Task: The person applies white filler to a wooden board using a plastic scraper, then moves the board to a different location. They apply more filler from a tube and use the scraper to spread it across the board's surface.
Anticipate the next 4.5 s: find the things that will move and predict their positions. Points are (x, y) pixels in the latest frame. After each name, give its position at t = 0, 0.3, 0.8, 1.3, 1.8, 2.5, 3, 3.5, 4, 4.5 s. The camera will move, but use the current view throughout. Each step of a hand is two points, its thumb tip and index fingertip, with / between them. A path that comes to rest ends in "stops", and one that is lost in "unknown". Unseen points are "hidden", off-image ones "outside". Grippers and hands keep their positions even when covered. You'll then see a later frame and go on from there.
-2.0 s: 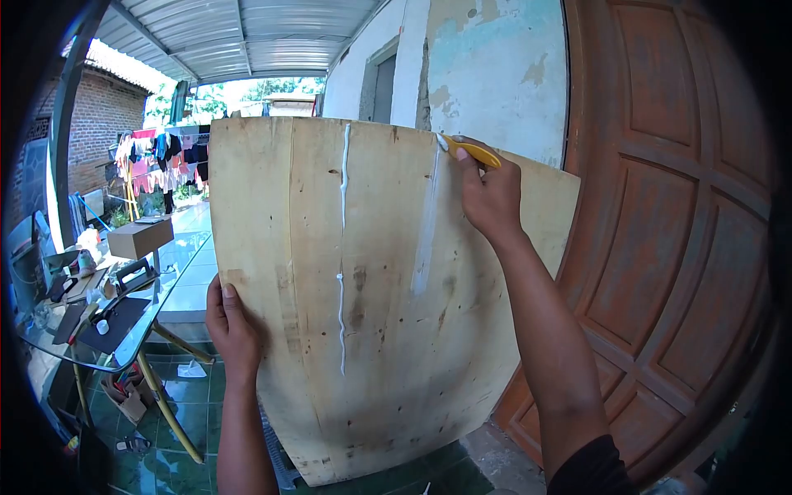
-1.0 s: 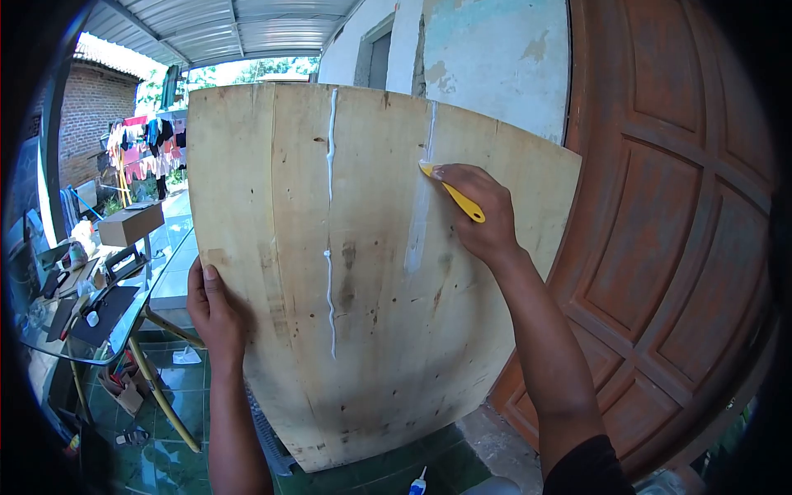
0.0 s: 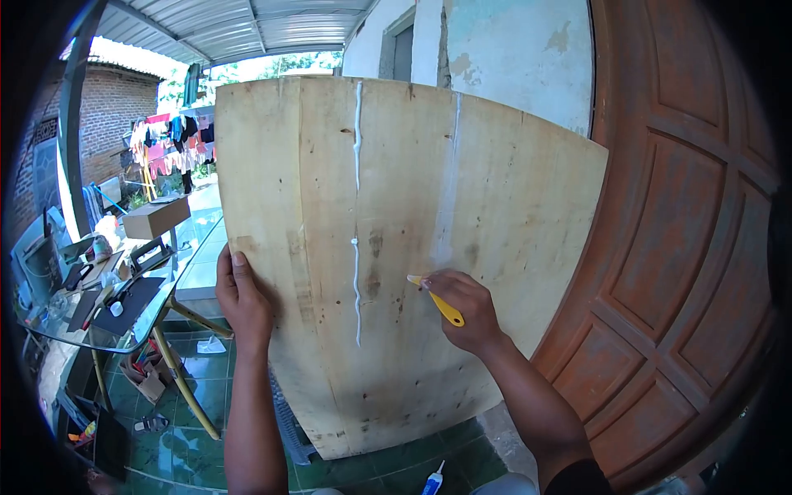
yellow plastic scraper: (438, 301) (408, 117) (386, 87) (387, 81) (377, 94) (371, 209) (365, 302) (366, 353) (366, 399) (460, 408)
large plywood board: (396, 255) (389, 258) (384, 255) (379, 252) (378, 250) (373, 248) (369, 247) (362, 249) (376, 260) (399, 270)
right hand: (443, 292)/(430, 275) (399, 120)/(388, 103) (386, 91)/(370, 72) (379, 89)/(364, 70) (391, 105)/(359, 77) (374, 207)/(352, 179) (365, 293)/(354, 271) (368, 345)/(358, 328) (370, 395)/(361, 382) (454, 408)/(451, 405)

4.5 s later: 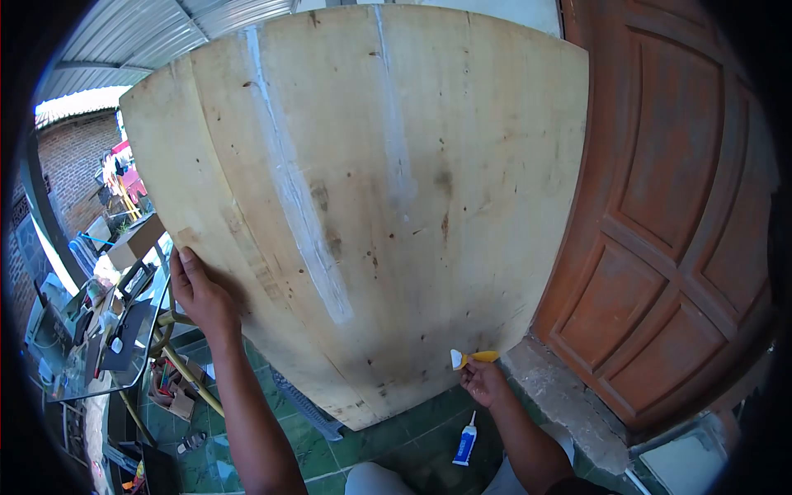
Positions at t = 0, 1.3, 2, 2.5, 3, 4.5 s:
yellow plastic scraper: (474, 358) (548, 337) (348, 216) (194, 20) (173, 28) (201, 26)
large plywood board: (363, 220) (411, 229) (338, 238) (331, 237) (318, 242) (327, 250)
left hand: (181, 251)/(186, 238) (175, 263)/(170, 254) (182, 271)/(177, 249) (180, 272)/(176, 249) (179, 275)/(176, 252) (177, 277)/(176, 253)
right hand: (467, 359)/(464, 356) (551, 336)/(545, 335) (357, 209)/(347, 206) (182, 26)/(195, 19) (174, 38)/(168, 31) (176, 40)/(191, 36)

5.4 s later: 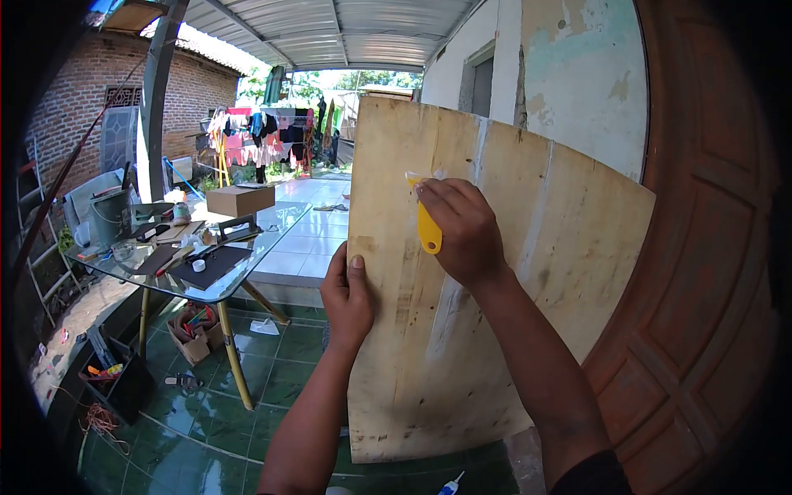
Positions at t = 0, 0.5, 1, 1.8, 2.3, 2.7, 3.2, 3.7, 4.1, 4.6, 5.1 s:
yellow plastic scraper: (426, 218) (421, 236) (415, 265) (453, 218) (453, 220) (444, 278) (434, 221) (420, 173) (434, 229) (410, 337) (452, 318)
right hand: (435, 211)/(427, 187) (431, 226)/(420, 202) (422, 246)/(411, 225) (464, 207)/(451, 188) (461, 208)/(447, 191) (451, 263)/(438, 248) (443, 214)/(427, 193) (434, 183)/(413, 159) (439, 232)/(420, 208) (418, 329)/(407, 313) (462, 310)/(455, 297)

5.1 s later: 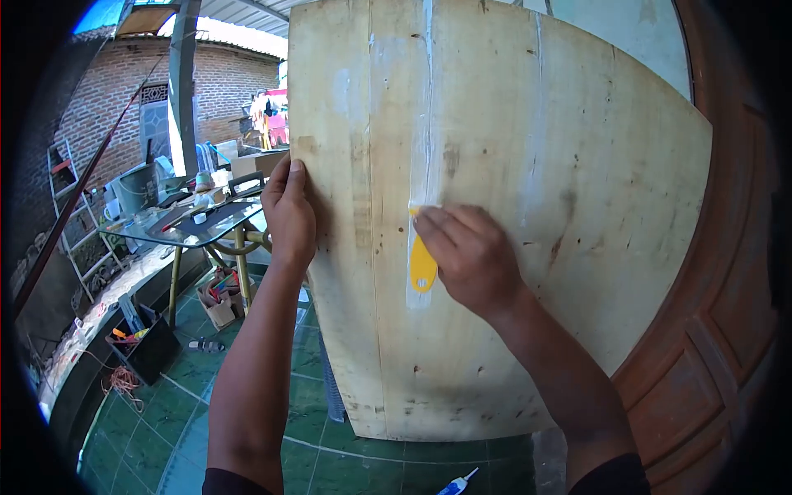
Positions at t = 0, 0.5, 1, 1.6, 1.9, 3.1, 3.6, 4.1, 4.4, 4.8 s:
yellow plastic scraper: (422, 251) (425, 223) (420, 250) (460, 328) (618, 272) (648, 339) (645, 349) (658, 360) (659, 361) (644, 357)
large plywood board: (476, 204) (482, 226) (479, 224) (487, 239) (487, 240) (495, 240) (477, 248) (478, 237) stops
left hand: (295, 161)/(302, 152) (293, 160)/(300, 152) (292, 161)/(301, 151) (289, 164)/(296, 154) (281, 167)/(282, 158) (305, 347)/(314, 338) (314, 353)/(319, 342) (316, 351)/(317, 341) stops
right hand: (437, 239)/(426, 219) (441, 225)/(427, 204) (431, 244)/(409, 226) (463, 327)/(455, 312) (609, 262)/(603, 251) (653, 340)/(650, 336) (650, 350)/(648, 348) (663, 362)/(666, 362) (667, 367)/(665, 368) (647, 358)/(647, 356)

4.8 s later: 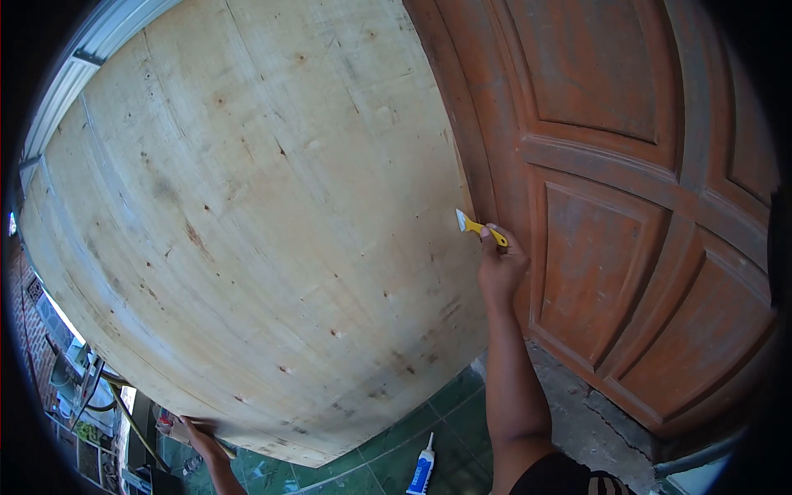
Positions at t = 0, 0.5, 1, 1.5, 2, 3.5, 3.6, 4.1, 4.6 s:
yellow plastic scraper: (481, 230) (463, 243) (410, 283) (433, 279) (461, 244) (409, 280) (459, 239) (409, 272) (431, 269)
right hand: (485, 229)/(488, 225) (454, 240)/(457, 232) (408, 277)/(413, 264) (430, 273)/(432, 264) (454, 241)/(455, 234) (408, 275)/(410, 259) (447, 238)/(448, 231) (413, 266)/(412, 258) (427, 266)/(428, 253)

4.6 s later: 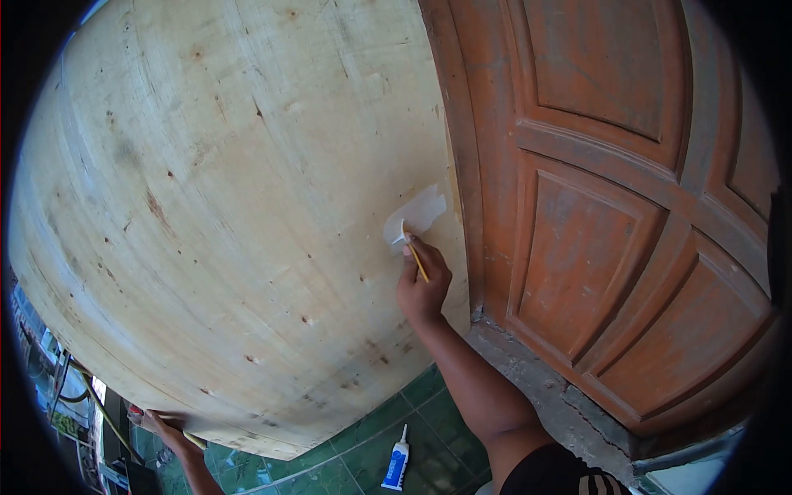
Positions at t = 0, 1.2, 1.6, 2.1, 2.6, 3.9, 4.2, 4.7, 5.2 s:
yellow plastic scraper: (413, 252) (460, 240) (405, 275) (378, 267) (373, 276) (512, 229) (525, 224) (537, 223) (472, 228)
blue and white filler tube: (397, 463) (397, 463) (397, 463) (397, 463) (397, 463) (456, 423) (455, 417) (437, 410) (453, 404)
left hand: (145, 410)/(153, 404) (146, 411)/(154, 403) (173, 414)/(159, 414) (411, 362)/(406, 331) (404, 379)/(388, 380) (458, 421)/(444, 413) (466, 434)/(444, 424) (451, 421)/(425, 412) (427, 360)/(422, 345)
right hand: (408, 250)/(411, 236) (451, 240)/(452, 231) (399, 271)/(398, 261) (381, 259)/(381, 235) (371, 268)/(372, 254) (509, 224)/(500, 222) (523, 219)/(509, 215) (533, 216)/(519, 212) (464, 223)/(455, 220)

